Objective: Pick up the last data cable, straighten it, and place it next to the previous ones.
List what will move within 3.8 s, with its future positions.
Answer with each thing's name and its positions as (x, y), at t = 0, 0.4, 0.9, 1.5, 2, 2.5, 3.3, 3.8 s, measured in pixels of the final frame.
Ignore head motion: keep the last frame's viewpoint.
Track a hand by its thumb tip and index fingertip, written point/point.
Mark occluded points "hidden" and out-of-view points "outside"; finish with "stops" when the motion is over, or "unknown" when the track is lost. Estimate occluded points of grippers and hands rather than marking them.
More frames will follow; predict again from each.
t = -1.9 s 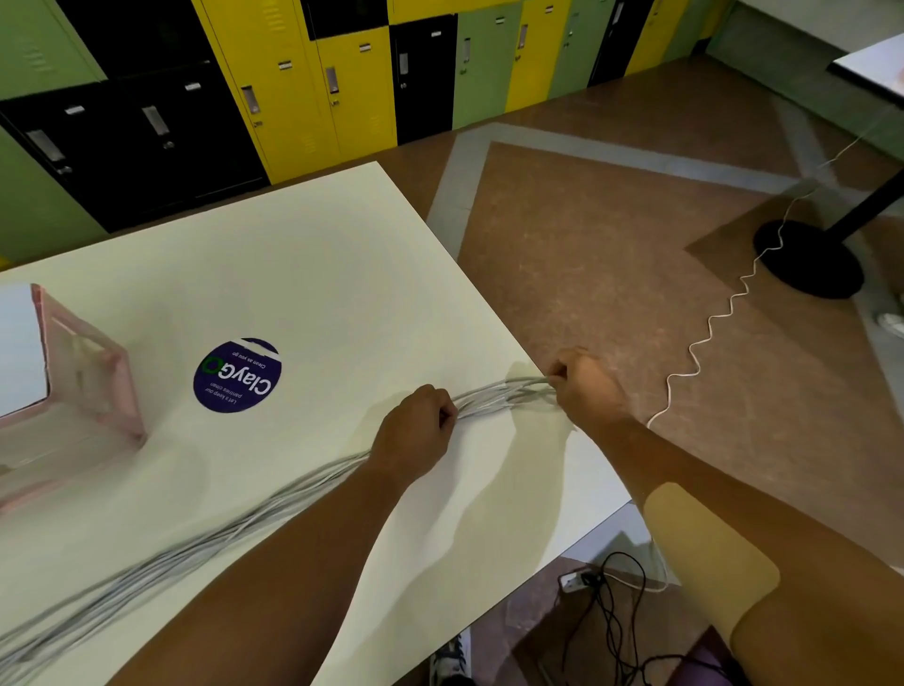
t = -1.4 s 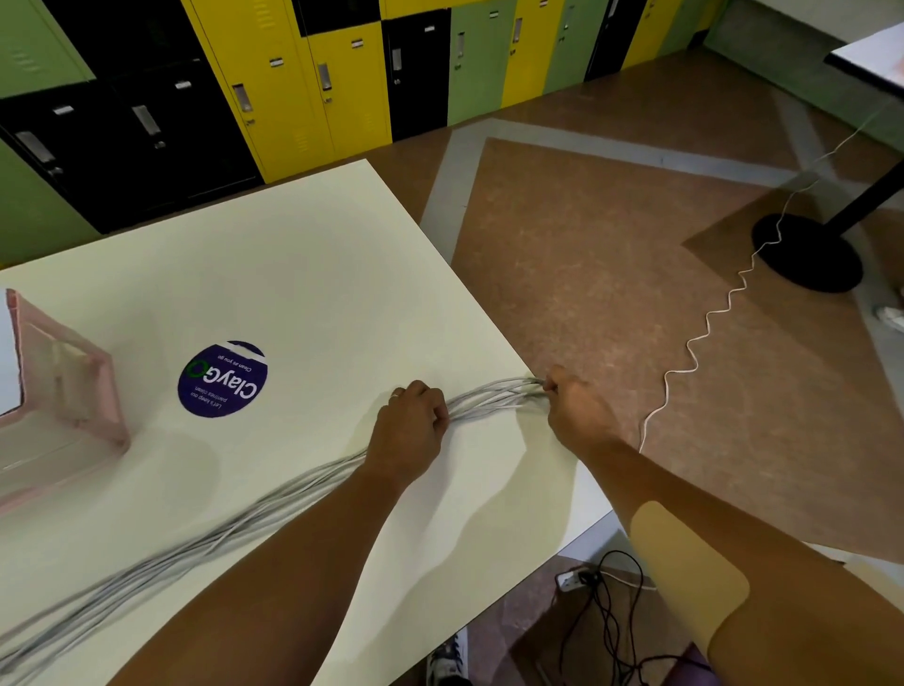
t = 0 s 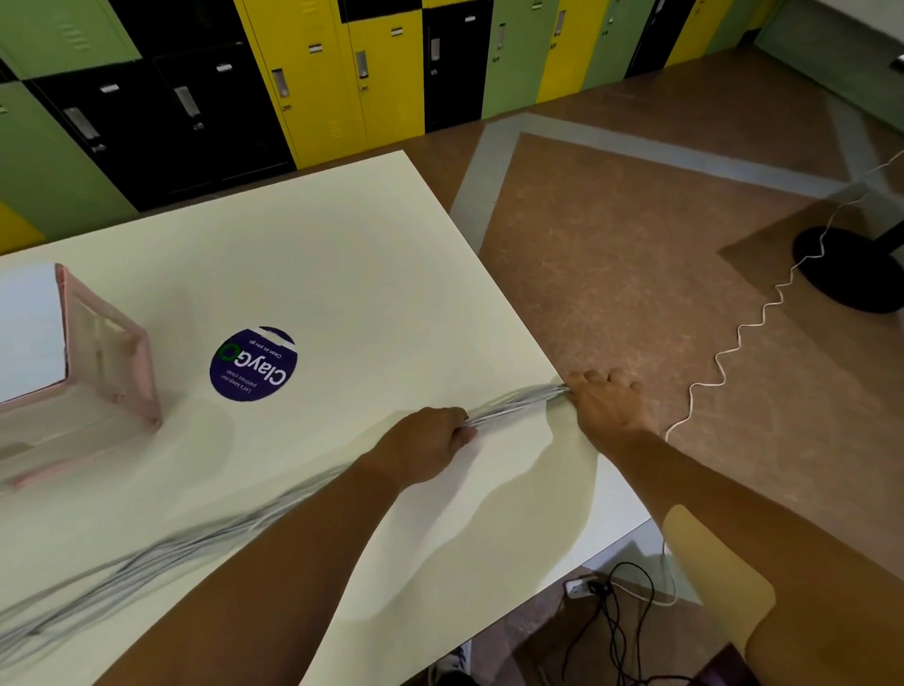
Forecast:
bundle of white data cables: (314, 487) (304, 490) (306, 496) (344, 464) (310, 482) (281, 497) (259, 499) (292, 477)
left hand: (468, 425)/(456, 437) (450, 420)/(445, 438) (444, 425)/(415, 447) (324, 475)/(314, 491) (293, 485)/(296, 500) (284, 494)/(262, 518) (161, 536)/(169, 546) (161, 519)/(174, 525)
right hand: (583, 391)/(579, 380) (565, 402)/(559, 366) (455, 426)/(452, 435) (444, 422)/(443, 418) (383, 441)/(373, 427) (298, 483)/(311, 495) (302, 475)/(317, 488) (188, 535)/(187, 503)

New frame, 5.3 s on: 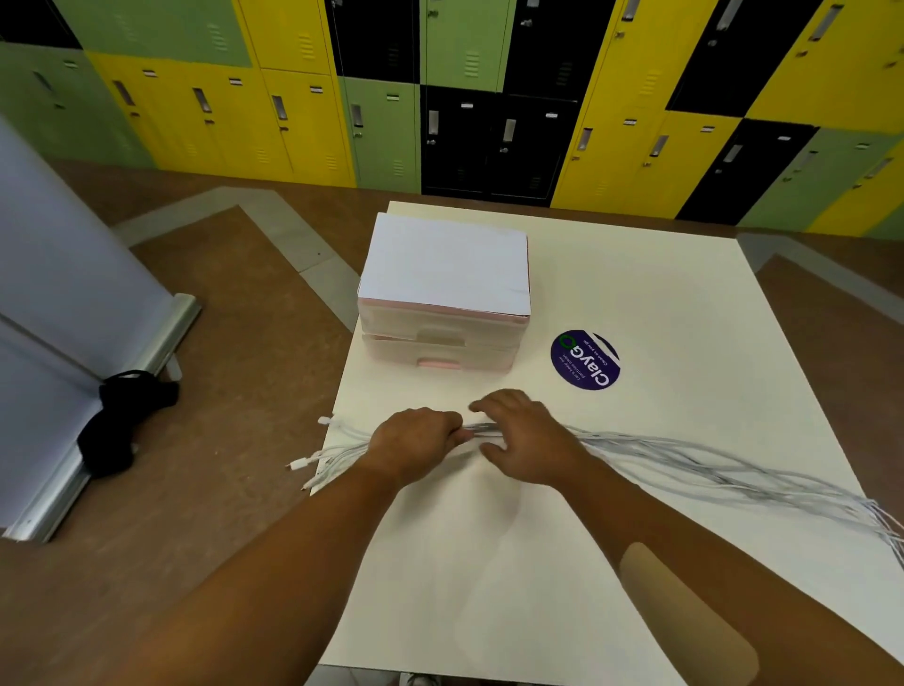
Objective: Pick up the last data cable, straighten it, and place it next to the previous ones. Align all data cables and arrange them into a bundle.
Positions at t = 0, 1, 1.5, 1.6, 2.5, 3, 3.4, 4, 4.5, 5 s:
bundle of white data cables: (614, 447) (633, 459) (617, 463) (614, 464) (744, 481) (678, 531) (685, 549) stops
left hand: (469, 427)/(449, 438) (470, 420)/(439, 445) (472, 421)/(445, 438) (475, 421)/(448, 438) (519, 408)/(500, 404) (583, 365)/(600, 386) (591, 359)/(603, 370) (619, 372)/(627, 402) (602, 375)/(614, 403) (600, 380)/(604, 408)
right hand: (482, 444)/(473, 410) (523, 424)/(537, 437) (482, 448)/(477, 425) (476, 436)/(483, 438) (577, 391)/(595, 420) (590, 395)/(597, 427) (578, 423)/(594, 452) (627, 358)/(621, 369) (611, 360)/(615, 348) (607, 360)/(611, 358)

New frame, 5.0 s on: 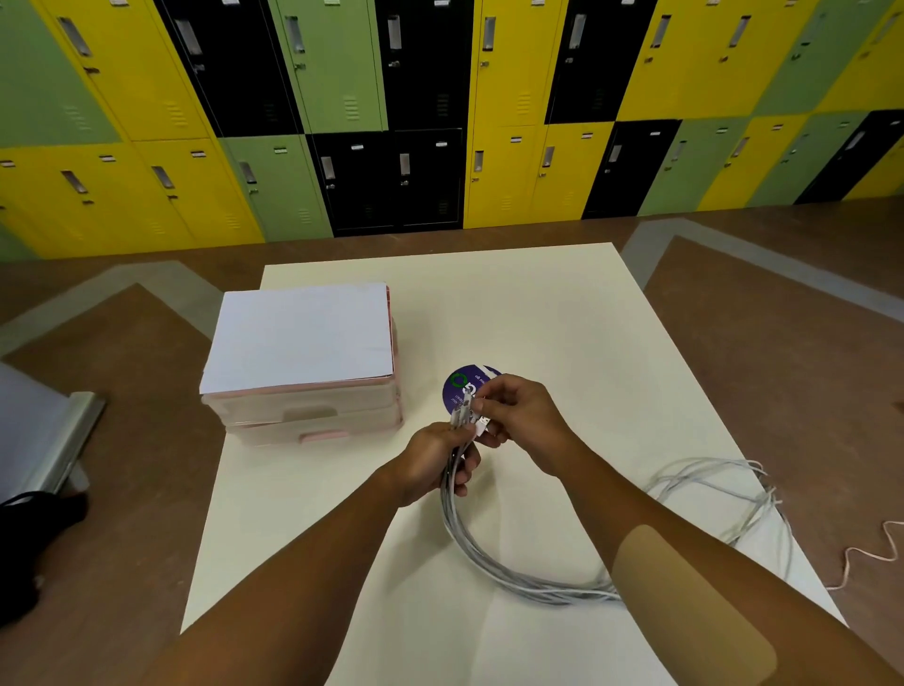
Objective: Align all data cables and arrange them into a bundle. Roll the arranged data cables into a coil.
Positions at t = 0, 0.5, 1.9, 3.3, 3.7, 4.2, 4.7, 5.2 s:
bundle of white data cables: (572, 593) (570, 591) (570, 590) (615, 502) (607, 492) (574, 530) (605, 501) (608, 491)
left hand: (474, 426)/(483, 453) (473, 426)/(475, 447) (471, 419)/(465, 447) (431, 337)/(447, 359) (428, 319)/(442, 337) (449, 320)/(473, 350) (499, 346)/(504, 390) (487, 368)/(474, 401)
right hand: (475, 405)/(478, 402) (475, 415)/(469, 405) (441, 405)/(442, 396) (445, 399)/(438, 394) (450, 389)/(440, 406) (486, 383)/(501, 422) (493, 378)/(521, 387) (486, 361)/(509, 384)

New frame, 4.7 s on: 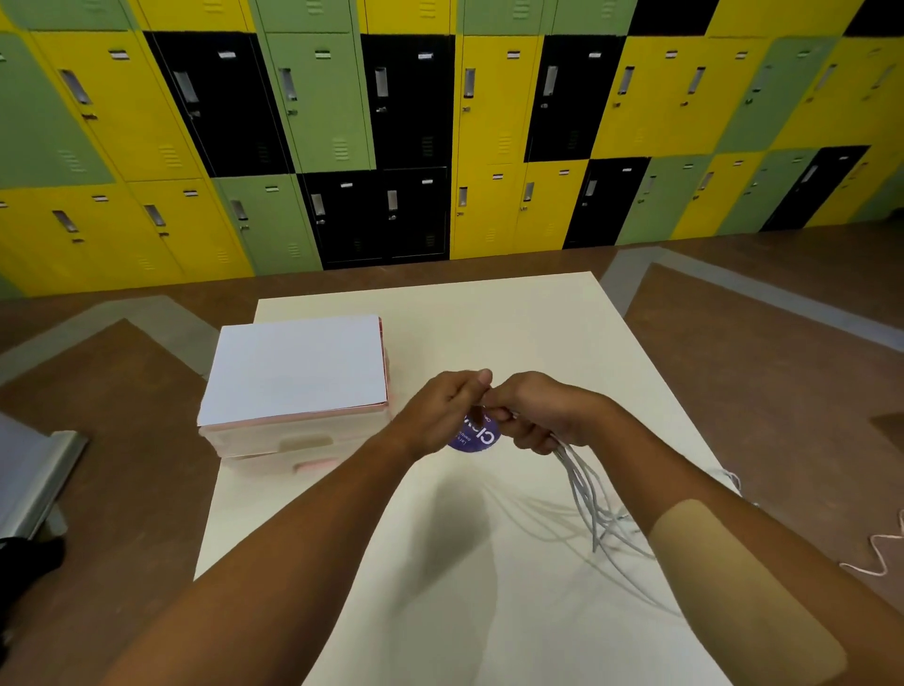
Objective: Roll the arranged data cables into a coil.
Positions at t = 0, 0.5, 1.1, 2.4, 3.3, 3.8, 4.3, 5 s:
bundle of white data cables: (593, 516) (596, 507) (593, 488) (517, 452) (535, 484) (525, 487) (421, 382) (491, 519)
left hand: (488, 371)/(494, 414) (477, 393)/(466, 425) (464, 403)/(469, 424) (365, 335)/(368, 368) (393, 327)/(383, 363) (433, 347)/(446, 355) (395, 345)/(389, 358) (413, 332)/(417, 340)
right hand: (483, 402)/(510, 410) (476, 386)/(499, 407) (494, 386)/(490, 398) (437, 345)/(435, 353) (464, 370)/(476, 381) (436, 364)/(447, 383) (427, 384)/(425, 397) (426, 400)/(448, 423)

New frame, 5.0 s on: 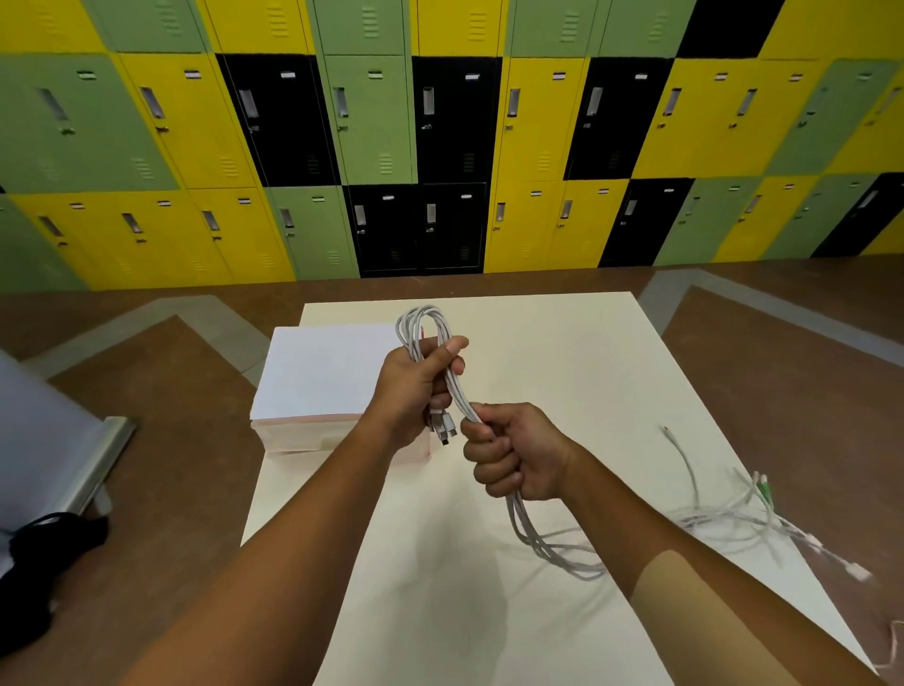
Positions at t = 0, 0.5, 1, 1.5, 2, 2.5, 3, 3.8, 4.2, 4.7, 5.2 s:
bundle of white data cables: (528, 532) (545, 520) (553, 531) (551, 521) (562, 528) (563, 510) (570, 480) (550, 508) (535, 534) (545, 523) (555, 525)
left hand: (458, 343)/(462, 351) (434, 335)/(438, 346) (468, 364)/(476, 353) (455, 354)/(455, 348) (479, 369)/(483, 357) (465, 355)/(465, 351) (432, 346)/(451, 373) (451, 323)/(448, 358) (500, 350)/(499, 373) (460, 333)/(467, 357) (533, 381)/(528, 409)
right hand: (468, 410)/(489, 434) (473, 397)/(468, 414) (496, 413)/(509, 437) (497, 391)/(488, 405) (501, 426)/(502, 438) (496, 388)/(498, 409) (565, 346)/(556, 369) (529, 389)/(516, 415) (485, 424)/(485, 454) (503, 435)/(495, 441) (495, 447)/(489, 464)

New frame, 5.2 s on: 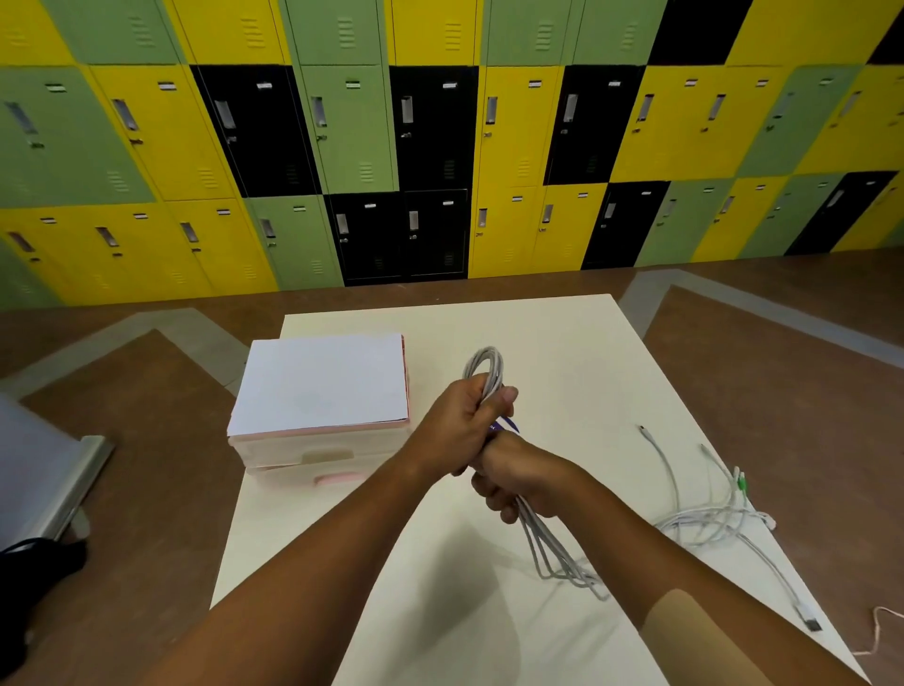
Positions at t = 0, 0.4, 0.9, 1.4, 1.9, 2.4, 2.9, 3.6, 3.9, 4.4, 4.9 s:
bundle of white data cables: (535, 530) (521, 530) (519, 515) (465, 439) (487, 421) (490, 411) (494, 400) (485, 412) (500, 421) (482, 426) (506, 431)
left hand: (510, 387)/(506, 415) (508, 405)/(497, 427) (494, 414)/(478, 437) (476, 401)/(474, 442) (478, 392)/(463, 436) (474, 390)/(452, 434) (479, 391)/(446, 429) (478, 411)/(428, 437) (492, 425)/(445, 444) (476, 404)/(447, 442) (502, 427)/(454, 452)
right hand: (475, 454)/(469, 472) (485, 471)/(474, 467) (480, 472)/(464, 468) (475, 433)/(473, 441) (473, 402)/(498, 406) (493, 383)/(483, 392) (508, 384)/(515, 414) (504, 403)/(520, 430) (519, 409)/(538, 436) (489, 406)/(484, 409) (506, 414)/(536, 428)

